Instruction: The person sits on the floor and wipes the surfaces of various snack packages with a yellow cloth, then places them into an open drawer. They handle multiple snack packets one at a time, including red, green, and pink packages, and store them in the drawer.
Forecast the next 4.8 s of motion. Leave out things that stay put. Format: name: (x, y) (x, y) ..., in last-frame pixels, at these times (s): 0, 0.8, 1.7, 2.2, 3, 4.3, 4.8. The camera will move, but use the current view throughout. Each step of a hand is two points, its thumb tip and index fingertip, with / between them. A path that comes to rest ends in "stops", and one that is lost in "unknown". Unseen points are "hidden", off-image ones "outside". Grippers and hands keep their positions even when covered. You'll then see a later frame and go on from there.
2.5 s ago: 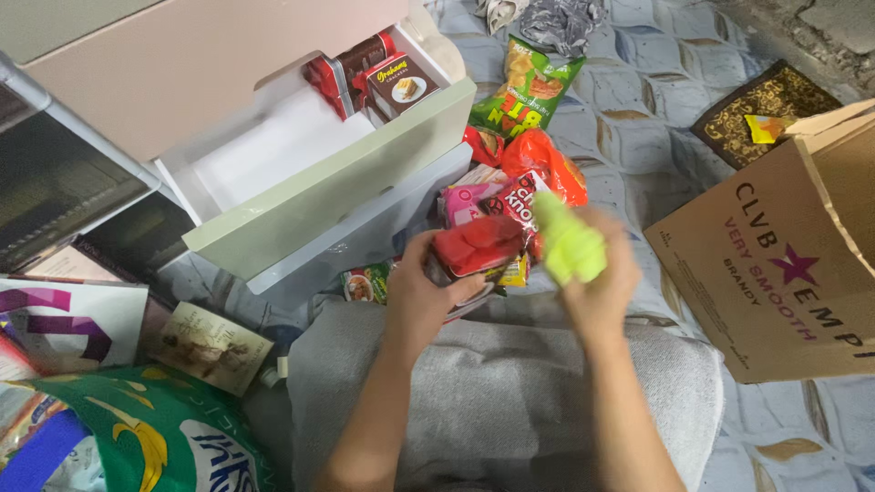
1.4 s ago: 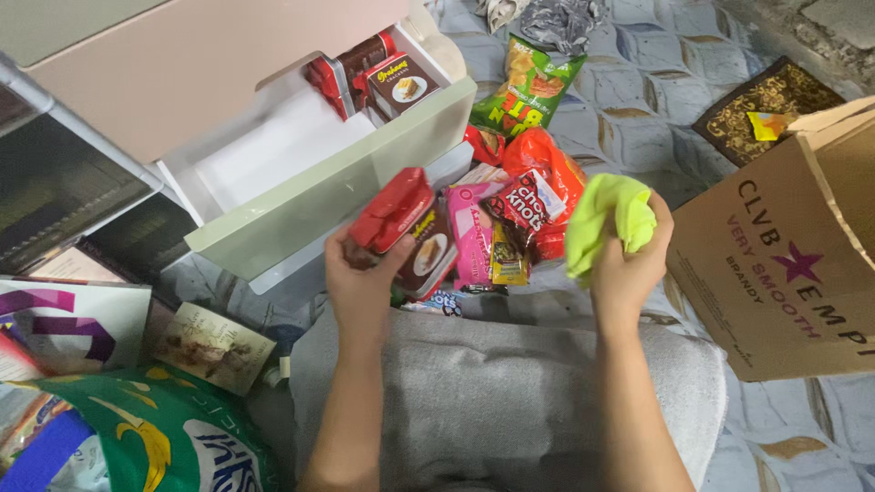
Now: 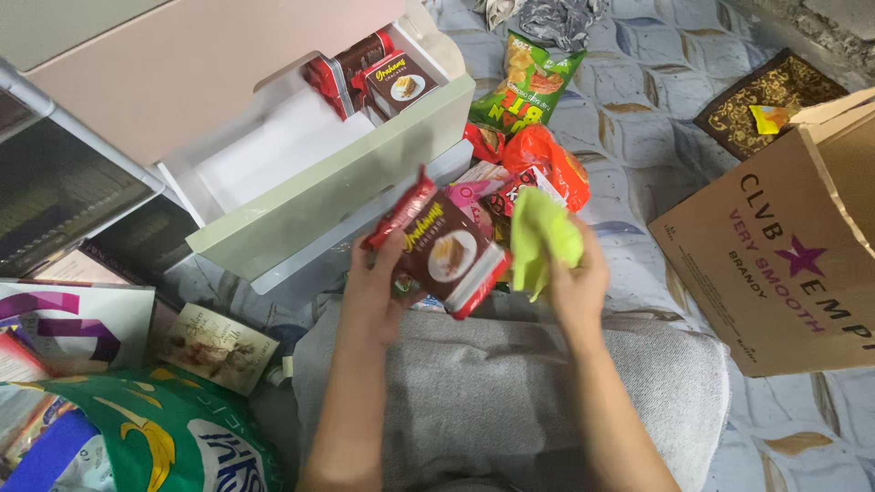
yellow cloth: (543, 238) (491, 246) (454, 253) (478, 250) (461, 242) (506, 217) (525, 219)
brown and red Grahams cracker pack: (440, 249) (428, 256) (412, 242) (414, 240) (414, 235) (423, 235) (414, 230)
left hand: (396, 234)/(388, 228) (380, 240)/(386, 238) (361, 248)/(405, 237) (357, 247)/(401, 244) (370, 235)/(398, 230) (363, 241)/(406, 240) (353, 237)/(394, 227)
right hand: (550, 252)/(560, 215) (512, 281)/(484, 241) (468, 295)/(437, 266) (493, 283)/(471, 250) (490, 292)/(449, 254) (518, 267)/(498, 218) (539, 263)/(529, 210)

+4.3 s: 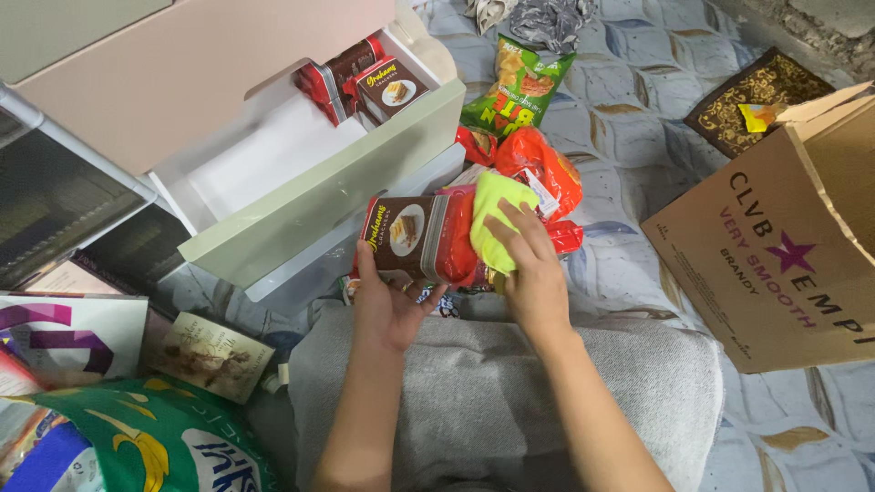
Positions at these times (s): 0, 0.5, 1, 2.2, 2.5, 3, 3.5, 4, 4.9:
yellow cloth: (499, 219) (517, 220) (470, 246) (496, 234) (539, 211) (509, 272) (524, 239) (494, 256) (489, 211)
brown and red Grahams cracker pack: (417, 238) (409, 233) (389, 228) (420, 231) (430, 244) (463, 237) (452, 244) (431, 250) (452, 263)
left hand: (358, 245)/(401, 243) (348, 242)/(388, 230) (325, 246)/(368, 225) (360, 239)/(412, 226) (366, 234)/(402, 225) (440, 247)/(435, 220) (439, 252)/(421, 235) (423, 249)/(403, 229) (463, 261)/(435, 231)
right hand: (512, 267)/(490, 220) (532, 263)/(521, 211) (496, 287)/(460, 244) (506, 279)/(481, 240) (554, 247)/(548, 191) (504, 265)/(502, 226) (532, 233)/(532, 211) (496, 272)/(488, 239) (499, 260)/(479, 207)

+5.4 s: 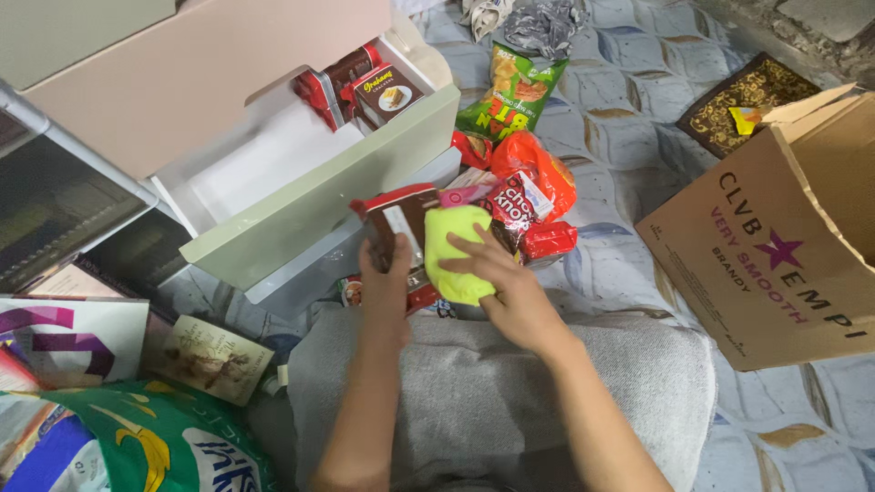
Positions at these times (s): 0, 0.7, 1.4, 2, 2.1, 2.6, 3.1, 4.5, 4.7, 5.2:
yellow cloth: (457, 251) (489, 208) (508, 218) (496, 265) (492, 269) (495, 221) (462, 249) (456, 153) (457, 146) (462, 159)
brown and red Grahams cracker pack: (407, 242) (457, 256) (469, 241) (430, 244) (427, 243) (452, 264) (415, 252) (314, 112) (313, 115) (329, 145)
left hand: (401, 240)/(381, 233) (449, 248)/(450, 241) (443, 251)/(433, 223) (399, 238)/(432, 230) (394, 236)/(429, 226) (448, 257)/(435, 238) (378, 236)/(387, 234) (284, 97)/(292, 121) (289, 106)/(273, 131) (331, 136)/(291, 148)
right hand: (493, 300)/(443, 265) (497, 246)/(487, 200) (508, 235)/(509, 206) (504, 258)/(501, 229) (500, 258)/(496, 232) (508, 233)/(513, 195) (469, 268)/(458, 237) (467, 131)/(461, 115) (468, 124)/(462, 108) (475, 139)/(469, 127)

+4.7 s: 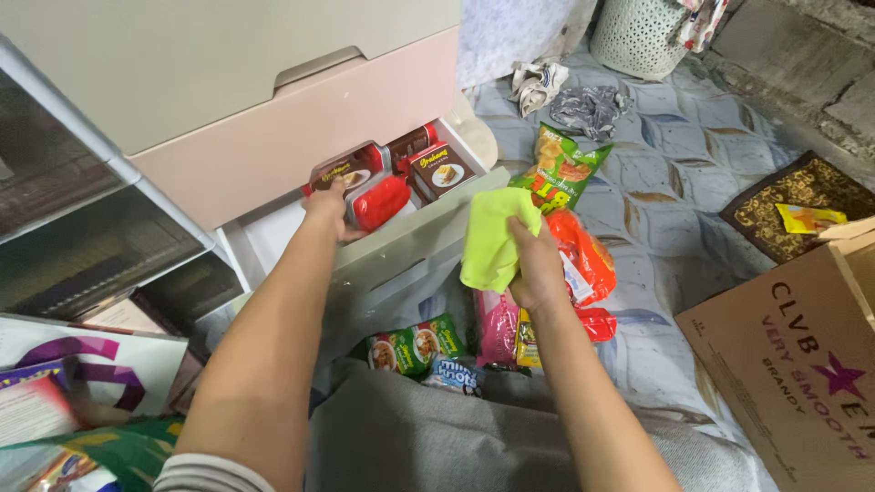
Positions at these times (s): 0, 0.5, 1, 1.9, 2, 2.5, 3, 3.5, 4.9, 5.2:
yellow cloth: (498, 238) (500, 247) (510, 252) (518, 257) (520, 260) (561, 274) (633, 336) (627, 342) (533, 307) (548, 301)
brown and red Grahams cracker pack: (358, 184) (369, 208) (365, 211) (379, 208) stops
brown and red Grahams cracker pack: (592, 324) (592, 324) (592, 324) (592, 324) (592, 324) (592, 324) (592, 324) (592, 324) (506, 303) (506, 307)
red Choco Knots packet: hidden hidden hidden hidden hidden hidden (565, 287) (545, 279) (592, 313) (597, 324)
left hand: (339, 178)/(320, 197) (372, 202)/(333, 209) (363, 210)/(362, 221) (374, 218)/(376, 225) (384, 228)/(386, 232) (393, 180)/(376, 159) (552, 275)/(555, 249) (579, 351)/(580, 293) (522, 327)/(499, 287) (517, 338)/(488, 294)
right hand: (510, 219)/(505, 203) (515, 231)/(509, 217) (525, 237)/(517, 223) (533, 241)/(524, 230) (534, 242)/(525, 232) (575, 260)/(567, 247) (647, 319)/(646, 312) (643, 325)/(641, 317) (552, 349)/(518, 325) (561, 343)/(532, 310)

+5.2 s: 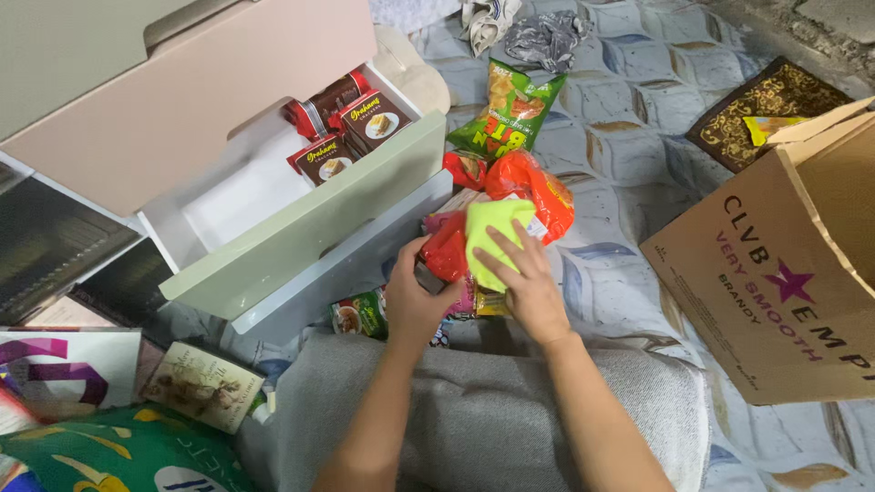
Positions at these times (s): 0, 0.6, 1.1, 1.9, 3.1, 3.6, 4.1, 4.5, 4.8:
yellow cloth: (495, 241) (459, 268) (488, 241) (453, 257) (474, 251) (466, 252) (497, 238) (453, 275) (465, 254)
brown and red Grahams cracker pack: (450, 250) (447, 254) (444, 258) (402, 282) (418, 275) (410, 268) (443, 253) (418, 248) (414, 248)
red Choco Knots packet: (529, 255) (536, 284) stops
left hand: (462, 280)/(429, 239) (445, 275)/(425, 242) (459, 286)/(426, 237) (459, 302)/(445, 265) (456, 303)/(449, 253) (435, 295)/(418, 236) (443, 285)/(416, 228) (428, 264)/(399, 249) (409, 257)/(384, 251)
right hand: (513, 281)/(477, 250) (463, 308)/(434, 290) (495, 280)/(466, 256) (470, 299)/(446, 260) (486, 295)/(465, 252) (480, 299)/(449, 262) (511, 280)/(502, 231) (468, 323)/(440, 283) (477, 299)/(444, 261)

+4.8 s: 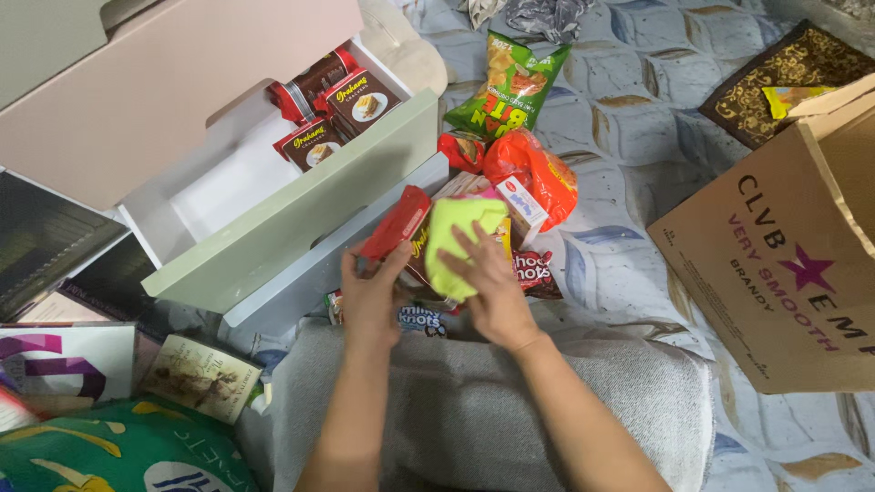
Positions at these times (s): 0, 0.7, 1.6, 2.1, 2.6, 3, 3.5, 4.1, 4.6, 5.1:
yellow cloth: (461, 243) (435, 271) (488, 284) (506, 256) (475, 266) (409, 283) (442, 253) (488, 245) (406, 286) (429, 251)
brown and red Grahams cracker pack: (409, 238) (394, 239) (436, 289) (436, 297) (420, 267) (384, 257) (409, 280) (421, 287) (412, 248) (407, 290)
left hand: (403, 248)/(378, 241) (381, 241)/(359, 247) (442, 263)/(414, 236) (438, 269)/(423, 246) (373, 242)/(410, 238) (355, 248)/(399, 244) (373, 252)/(407, 244) (384, 255)/(421, 250) (377, 244)/(428, 234) (375, 255)/(415, 245)
right hand: (474, 290)/(439, 252) (459, 309)/(416, 286) (485, 259)/(476, 247) (526, 236)/(510, 225) (487, 264)/(477, 236) (440, 335)/(400, 297) (468, 307)/(426, 262) (485, 244)/(485, 225) (452, 336)/(410, 278) (452, 308)/(409, 260)

